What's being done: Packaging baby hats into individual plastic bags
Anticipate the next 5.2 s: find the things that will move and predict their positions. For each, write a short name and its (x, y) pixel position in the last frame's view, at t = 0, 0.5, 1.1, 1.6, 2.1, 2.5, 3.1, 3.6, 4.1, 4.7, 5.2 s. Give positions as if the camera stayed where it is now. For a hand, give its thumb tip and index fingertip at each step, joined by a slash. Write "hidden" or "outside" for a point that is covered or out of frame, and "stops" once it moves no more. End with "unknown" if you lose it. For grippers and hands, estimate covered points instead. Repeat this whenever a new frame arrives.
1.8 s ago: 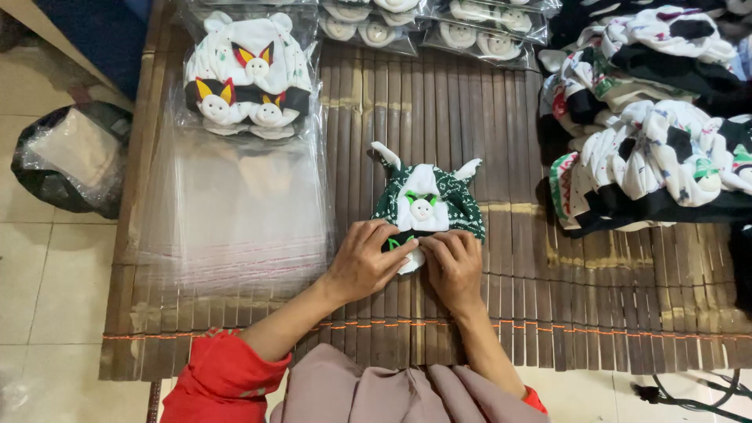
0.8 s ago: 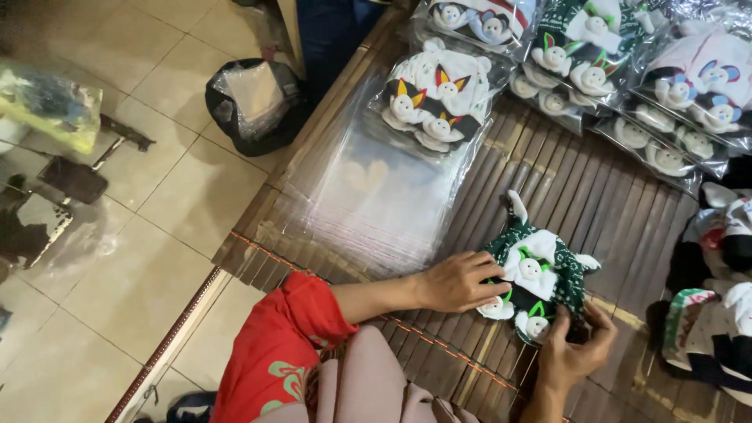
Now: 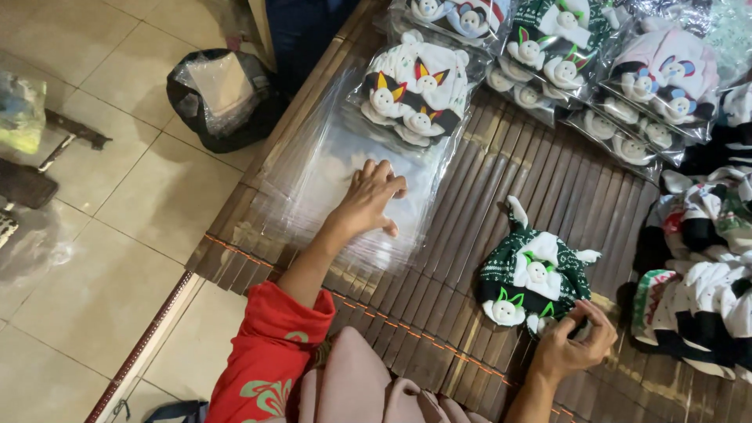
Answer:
green patterned baby hat with matching booties: (535, 275) (535, 275) (535, 275) (535, 275) (535, 275) (532, 268) (560, 302) (562, 296) (558, 289) (565, 291) (585, 289)
clear plastic bag: (358, 194) (363, 196) (375, 196) (396, 230) (456, 240) (452, 253) (467, 251) (474, 246) (470, 239) (485, 233) (496, 225)
left hand: (390, 234)/(397, 198) (402, 214)/(398, 208) (412, 193)/(410, 181) (422, 200)/(415, 166) (457, 261)/(470, 214) (457, 275)/(475, 236) (464, 281)/(485, 244) (473, 272)/(493, 237) (465, 275)/(483, 246) (455, 284)/(452, 276) (459, 278)/(464, 277)
right hand: (576, 316)/(581, 304) (572, 318)/(576, 307) (420, 225)/(429, 220) (468, 278)/(462, 268) (514, 294)/(510, 282) (579, 299)/(606, 302) (605, 333)/(636, 324) (517, 319)/(564, 311) (554, 324)/(564, 315) (562, 328)/(574, 319) (592, 329)/(606, 321)

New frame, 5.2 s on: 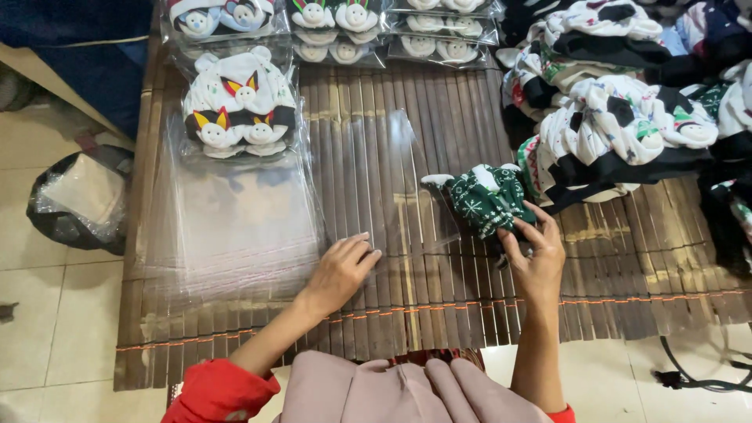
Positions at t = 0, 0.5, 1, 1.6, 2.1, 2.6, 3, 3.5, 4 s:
green patterned baby hat with matching booties: (488, 200) (460, 211) (423, 284) (423, 296) (447, 263) (447, 265) (431, 257) (422, 248) (403, 227)
clear plastic bag: (378, 194) (384, 184) (385, 182) (386, 182) (387, 181) (386, 184) (379, 194) (379, 210) (386, 209)
left hand: (373, 258)/(378, 254) (383, 246)/(398, 235) (386, 256)/(398, 233) (391, 260)/(401, 229) (395, 261)/(401, 230) (391, 256)/(400, 234) (390, 253)/(406, 235) (385, 276)/(416, 241) (388, 273)/(425, 247)
right hand: (501, 234)/(507, 221) (484, 256)/(491, 236) (455, 319)/(448, 301) (457, 323)/(445, 307) (472, 296)/(471, 277) (469, 299)/(469, 282) (454, 295)/(455, 278) (436, 289)/(437, 272) (416, 267)/(418, 249)

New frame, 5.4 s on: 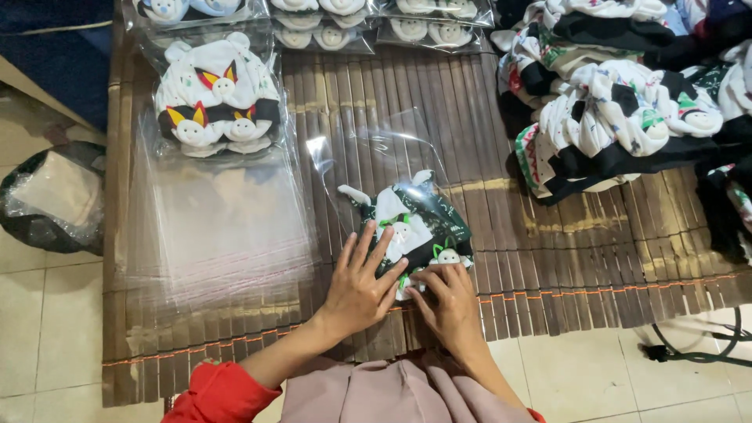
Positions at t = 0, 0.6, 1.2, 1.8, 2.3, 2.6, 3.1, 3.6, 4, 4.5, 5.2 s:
green patterned baby hat with matching booties: (414, 233) (413, 234) (413, 233) (411, 228) (398, 211) (397, 211) (392, 211) (384, 193) (380, 178) (385, 192) (381, 192)
left hand: (399, 284)/(405, 259) (400, 282)/(406, 262) (395, 287)/(400, 266) (383, 280)/(400, 259) (388, 274)/(401, 257) (405, 301)/(412, 287) (437, 346)/(429, 299) (439, 348)/(435, 302) (443, 349)/(434, 300) (434, 345)/(438, 306) (441, 350)/(438, 298)
right hand: (410, 289)/(414, 278) (411, 277)/(418, 278) (418, 278)/(424, 277) (399, 297)/(406, 259) (390, 276)/(387, 234) (456, 275)/(438, 243) (402, 279)/(394, 245) (386, 258)/(376, 219) (379, 244)/(371, 206) (394, 265)/(379, 228) (370, 203)/(392, 158)

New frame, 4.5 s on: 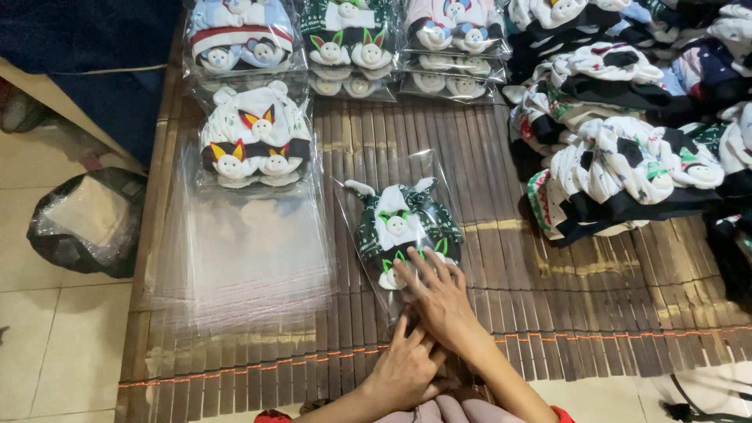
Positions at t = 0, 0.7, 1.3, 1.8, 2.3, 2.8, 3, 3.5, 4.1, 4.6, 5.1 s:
left hand: (450, 382)/(454, 341) (458, 386)/(455, 332) (456, 386)/(453, 338) (456, 387)/(452, 340) (457, 387)/(452, 341) (453, 387)/(450, 345) (452, 390)/(448, 348) (451, 386)/(448, 347) (457, 390)/(453, 345) (456, 394)/(459, 350) (424, 358)/(427, 333)
right hand: (411, 299)/(399, 261) (391, 237)/(413, 197) (392, 271)/(398, 230) (380, 268)/(385, 225) (377, 266)/(384, 222) (393, 209)/(411, 177) (397, 202)/(414, 174) (389, 198)/(414, 169) (381, 264)/(391, 216) (379, 250)/(389, 205) (432, 323)/(439, 274)

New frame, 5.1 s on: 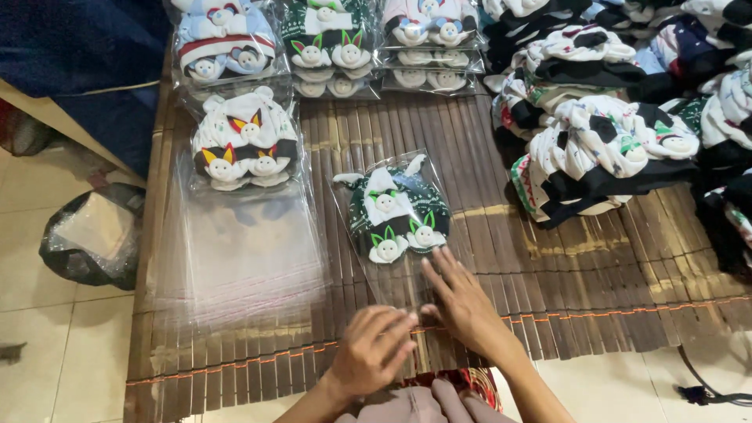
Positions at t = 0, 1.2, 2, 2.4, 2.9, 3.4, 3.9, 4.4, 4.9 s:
clear plastic bag: (397, 233) (403, 236) (403, 203) (389, 211) (394, 210) (393, 214) (394, 220) stops
left hand: (413, 341)/(414, 317) (368, 275)/(334, 234) (352, 239)/(358, 239) (359, 244)/(341, 228) (354, 231)/(348, 229) (359, 218)/(353, 227) (366, 226)/(353, 223) (355, 238)/(358, 213) (362, 243)/(360, 221)
right hand: (423, 310)/(426, 262) (457, 250)/(463, 219) (456, 226)/(458, 223) (463, 224)/(465, 224) (447, 226)/(459, 215) (448, 216)/(452, 203) (439, 214)/(446, 213) (450, 221)/(454, 215) (438, 226)/(448, 200)

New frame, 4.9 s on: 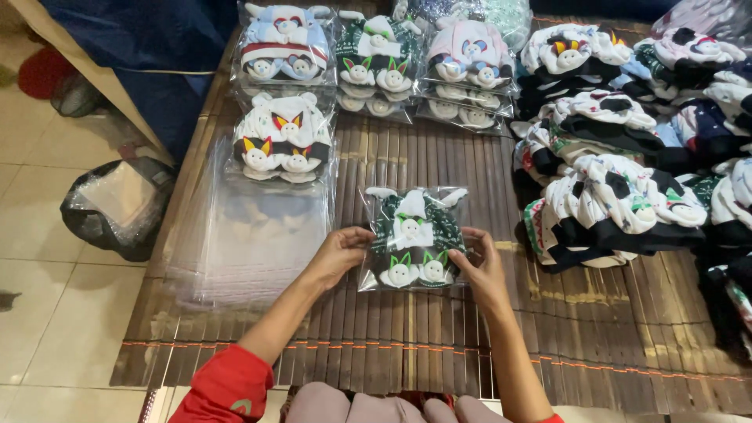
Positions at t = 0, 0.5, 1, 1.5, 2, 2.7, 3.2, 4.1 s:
green patterned baby hat with matching booties: (412, 236) (416, 241) (408, 252) (320, 171) (364, 57) (368, 33) (376, 47) (376, 47)
clear plastic bag: (412, 239) (416, 242) (410, 251) (320, 172) (364, 59) (368, 34) (376, 48) (376, 48)
left hand: (372, 257)/(374, 235) (388, 251)/(377, 233) (380, 272)/(383, 255) (302, 191)/(270, 161) (345, 65)/(313, 38) (344, 38)/(340, 17) (428, 195)/(429, 180) (611, 222)/(610, 224)
right hand: (449, 252)/(462, 230) (445, 265)/(464, 229) (456, 270)/(453, 253) (362, 188)/(382, 158) (410, 72)/(425, 61) (410, 61)/(412, 46) (451, 198)/(450, 177) (643, 218)/(641, 229)

